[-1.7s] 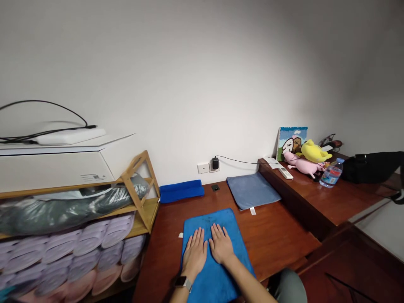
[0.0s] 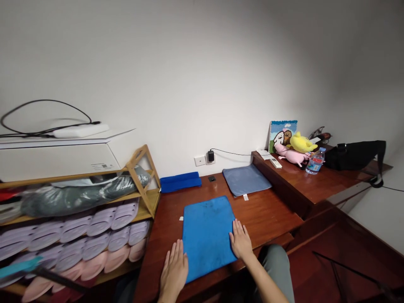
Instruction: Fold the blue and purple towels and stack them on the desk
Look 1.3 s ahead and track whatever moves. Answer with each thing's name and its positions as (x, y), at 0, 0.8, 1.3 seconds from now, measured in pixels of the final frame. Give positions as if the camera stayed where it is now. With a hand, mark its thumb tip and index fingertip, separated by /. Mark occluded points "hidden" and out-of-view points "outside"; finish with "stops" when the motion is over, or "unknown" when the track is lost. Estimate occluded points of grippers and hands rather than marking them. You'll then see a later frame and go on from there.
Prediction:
light blue square towel: (209, 237) (217, 245) (222, 232)
left hand: (183, 256)/(183, 239) (198, 230)/(198, 227) (206, 205)/(201, 210)
right hand: (230, 234)/(231, 222) (249, 227)/(252, 230) (253, 214)/(254, 217)

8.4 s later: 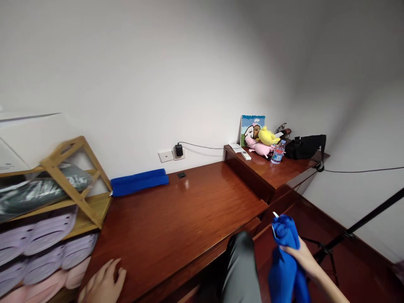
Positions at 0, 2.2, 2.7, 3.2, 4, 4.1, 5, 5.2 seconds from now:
long royal blue towel: (140, 182) (131, 184) (133, 183) (144, 208) (160, 183) (165, 181) (186, 240) (188, 238)
right hand: (282, 246)/(282, 233) (132, 173)/(132, 173) (139, 139)/(142, 139) (145, 164)/(145, 160) unknown

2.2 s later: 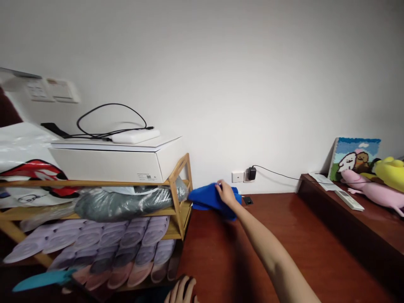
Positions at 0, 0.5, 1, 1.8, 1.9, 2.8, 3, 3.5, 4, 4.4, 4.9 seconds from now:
long royal blue towel: (213, 198) (228, 207) (260, 268) (257, 219) (266, 220) (260, 294) (261, 292) (260, 288) (261, 295) (262, 273) (262, 273)
folded royal blue towel: hidden (229, 232) (229, 232) (229, 232) (229, 232) (229, 232) (229, 232) (229, 232) (229, 232) (224, 217) (221, 209)
right hand: (217, 187)/(216, 186) (239, 161)/(240, 159) (280, 212)/(266, 198) unknown

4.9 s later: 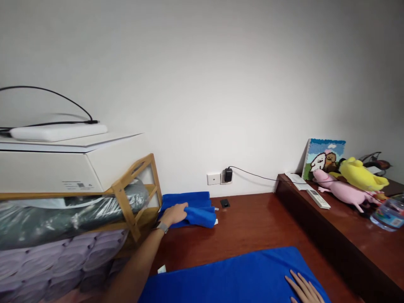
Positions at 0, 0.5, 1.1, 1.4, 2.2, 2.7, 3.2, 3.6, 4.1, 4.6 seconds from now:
long royal blue towel: (232, 281) (232, 281) outside outside (223, 301) (224, 302) (219, 298) outside outside outside
left hand: (182, 212)/(187, 209) (180, 222)/(184, 213) (164, 286)/(170, 264) (166, 282)/(165, 261) (171, 269)/(167, 250) (179, 267)/(177, 249) (166, 267)/(163, 250) outside/(167, 284) outside outside/(164, 284)

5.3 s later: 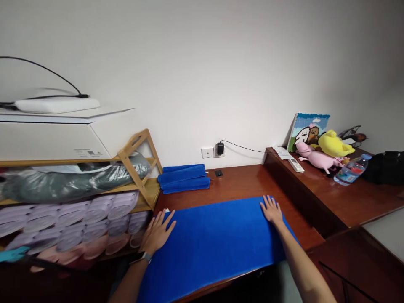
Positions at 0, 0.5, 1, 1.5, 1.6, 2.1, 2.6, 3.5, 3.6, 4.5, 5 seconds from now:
left hand: (174, 222)/(173, 211) (196, 233)/(199, 219) (172, 253)/(170, 236) (167, 235)/(168, 225) (172, 228)/(173, 218) (173, 223)/(171, 212) (173, 222)/(170, 211) (176, 220)/(174, 209) (175, 220)/(173, 209) (158, 259)/(157, 243) (152, 269)/(156, 251)
right hand: (261, 204)/(263, 196) (217, 228)/(216, 215) (266, 231)/(265, 220) (240, 225)/(238, 215) (223, 222)/(220, 212) (232, 205)/(233, 197) (259, 199)/(262, 193) (263, 201)/(266, 194) (260, 201)/(263, 194) (285, 231)/(288, 221) (258, 230)/(258, 218)

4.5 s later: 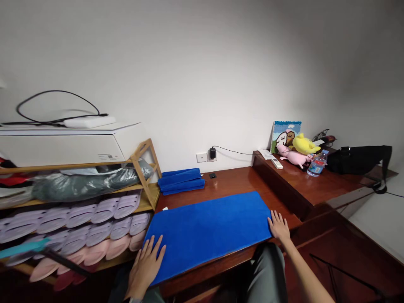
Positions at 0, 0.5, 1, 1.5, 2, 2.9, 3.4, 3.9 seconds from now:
left hand: (160, 250)/(158, 238) (155, 259)/(158, 246) (171, 224)/(170, 214) (169, 223)/(166, 214) (195, 219)/(196, 211) (200, 225)/(201, 214) (153, 262)/(157, 250) (183, 218)/(182, 210)
right hand: (270, 219)/(273, 212) (247, 220)/(247, 211) (199, 212)/(200, 203) (254, 197)/(255, 192) (196, 215)/(196, 207) (217, 220)/(216, 209) (264, 220)/(267, 211) (210, 210)/(211, 202)

